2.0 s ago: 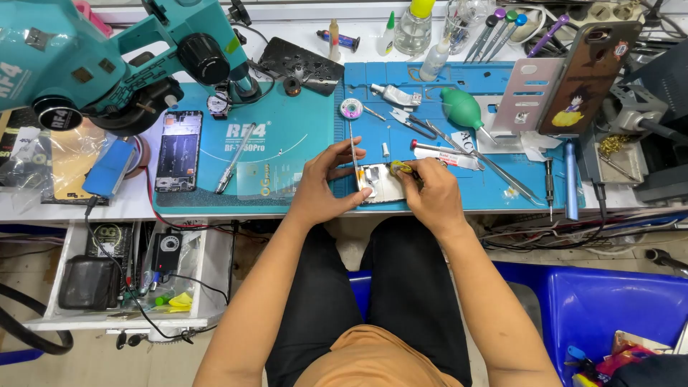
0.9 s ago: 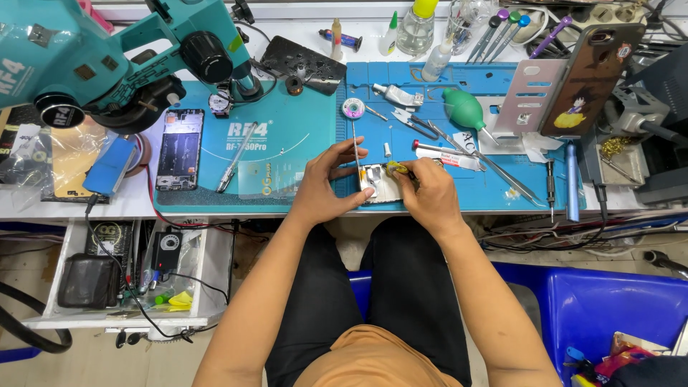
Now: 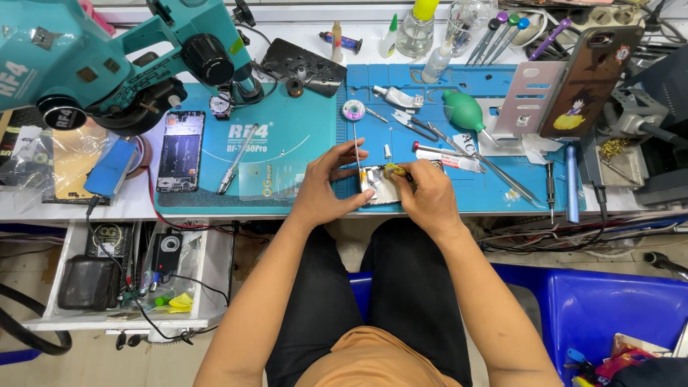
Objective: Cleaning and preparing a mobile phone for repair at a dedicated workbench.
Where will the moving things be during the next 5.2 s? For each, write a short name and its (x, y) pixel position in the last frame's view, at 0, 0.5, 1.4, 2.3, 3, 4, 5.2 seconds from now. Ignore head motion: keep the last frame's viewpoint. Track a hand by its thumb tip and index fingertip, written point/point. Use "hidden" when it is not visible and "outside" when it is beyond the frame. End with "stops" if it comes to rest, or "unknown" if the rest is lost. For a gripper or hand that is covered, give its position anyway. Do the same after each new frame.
yellow glue tube: (398, 170) (396, 170) (393, 169) (389, 170) (429, 167) (402, 272) (395, 220)
thin phone screen panel: (357, 155) (356, 155) (356, 155) (356, 154) (355, 155) (352, 131) (364, 112)
left hand: (372, 195)/(364, 139) (372, 195)/(364, 139) (372, 196)/(364, 140) (372, 195)/(364, 140) (371, 196)/(362, 140) (370, 161)/(359, 127) (376, 121)/(365, 122)
right hand: (394, 174)/(399, 172) (394, 175)/(399, 172) (390, 174)/(394, 171) (386, 174)/(390, 171) (424, 169)/(430, 167) (398, 276)/(398, 271) (389, 222)/(396, 219)

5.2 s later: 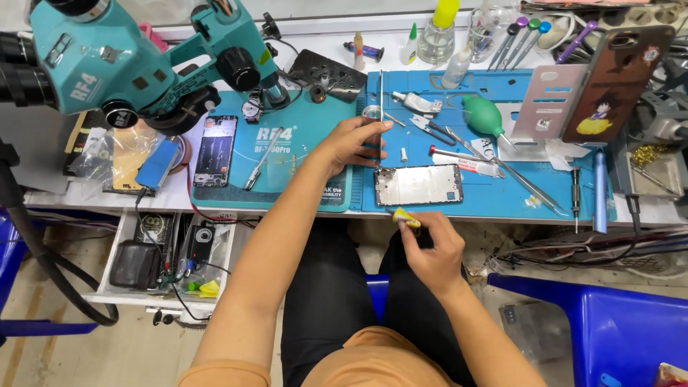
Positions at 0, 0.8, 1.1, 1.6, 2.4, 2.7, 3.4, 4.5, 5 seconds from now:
yellow glue tube: (407, 219) (393, 184) (393, 183) (392, 182) (391, 182) (391, 182) (392, 185) stops
right hand: (401, 221)/(408, 218) (391, 183)/(394, 182) (392, 183)/(395, 183) (391, 183)/(396, 182) (390, 182)/(395, 182) (389, 182)/(395, 183) (389, 185)/(394, 185) (390, 188)/(396, 188) (391, 192)/(397, 192)

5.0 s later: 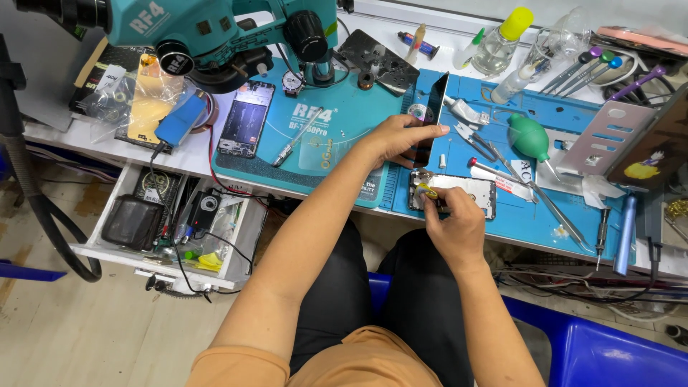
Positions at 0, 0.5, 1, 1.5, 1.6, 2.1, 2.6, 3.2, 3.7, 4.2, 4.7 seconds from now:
yellow glue tube: (430, 193) (430, 196) (430, 197) (430, 199) (431, 199) (430, 201) (430, 203) (429, 206) stops
right hand: (427, 196)/(434, 198) (426, 199)/(434, 200) (426, 200)/(433, 200) (426, 203)/(432, 202) (426, 203)/(432, 202) (428, 205)/(433, 204) (428, 207)/(433, 206) (427, 209)/(431, 208) (427, 210)/(432, 208) (426, 212)/(432, 210) (426, 212)/(433, 214)

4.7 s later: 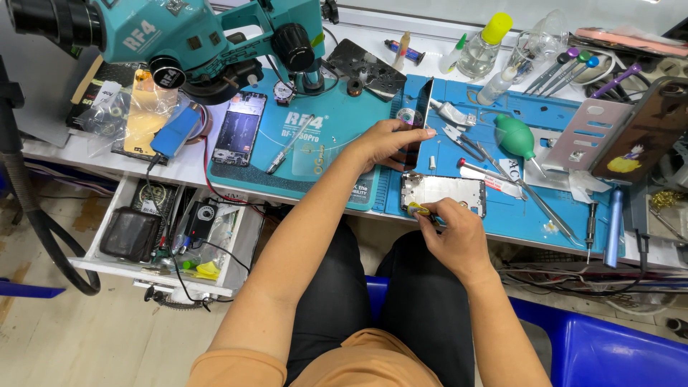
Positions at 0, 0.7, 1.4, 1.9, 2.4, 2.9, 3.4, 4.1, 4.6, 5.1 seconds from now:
yellow glue tube: (421, 211) (423, 213) (486, 269) (443, 224) (431, 219) (431, 219) (434, 219) (530, 262) (527, 215) (534, 205)
left hand: (434, 131)/(419, 134) (433, 131)/(419, 134) (430, 135)/(421, 133) (432, 134)/(417, 130) (432, 135)/(418, 131) (433, 135)/(419, 131) (433, 136)/(419, 132) (429, 146)/(416, 124) (423, 157)/(419, 125) (421, 160)/(418, 126)
right hand: (418, 214)/(425, 215) (419, 216)/(424, 218) (482, 276)/(483, 268) (432, 224)/(437, 224) (421, 219)/(428, 220) (419, 220)/(427, 221) (423, 220)/(429, 220) (524, 268)/(541, 258) (524, 213)/(523, 200) (441, 154)/(443, 142)

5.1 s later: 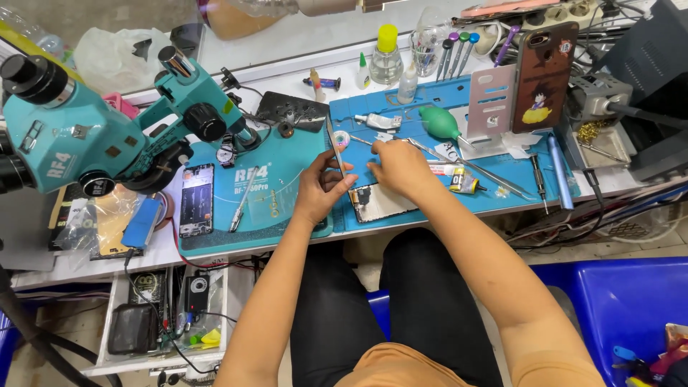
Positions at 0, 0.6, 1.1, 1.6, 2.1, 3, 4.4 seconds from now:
yellow glue tube: (462, 183) (462, 183) (462, 183) (462, 183) (462, 183) (462, 183) (478, 189)
thin phone screen panel: (335, 149) (337, 148) (335, 151) (335, 151) (334, 150) (334, 152) (347, 167)
small white glue cap: hidden hidden (504, 188) (499, 194) (497, 193) (488, 194) (498, 206)
left hand: (353, 177)/(342, 148) (354, 178)/(344, 148) (353, 177)/(342, 148) (351, 178)/(341, 149) (351, 176)/(342, 148) (351, 177)/(342, 148) (359, 192)/(343, 157)
right hand: (377, 163)/(377, 151) (381, 160)/(373, 150) (518, 186)/(521, 186) (504, 202)/(506, 195) (503, 199)/(503, 194) (491, 195)/(490, 190) (486, 198)/(486, 186)

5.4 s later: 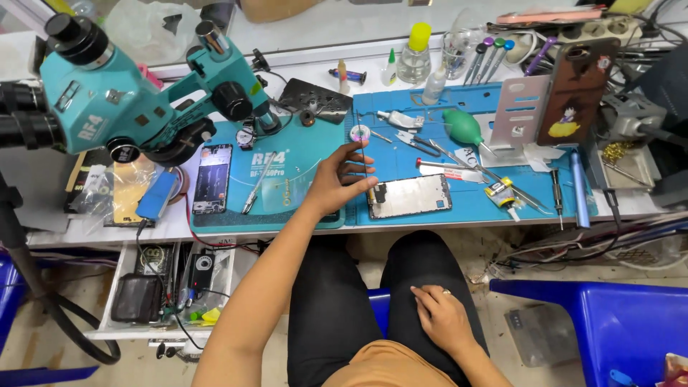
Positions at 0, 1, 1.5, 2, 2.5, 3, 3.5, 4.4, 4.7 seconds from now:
thin phone screen panel: (363, 154) (355, 156) (352, 154) stops
right hand: (419, 300)/(413, 288) (419, 292)/(415, 281) (431, 273)/(424, 265) (406, 178)/(409, 152) (386, 183)/(391, 143) (384, 181)/(385, 143) (383, 180)/(383, 143) (521, 157)/(537, 137) (560, 181)/(554, 167)

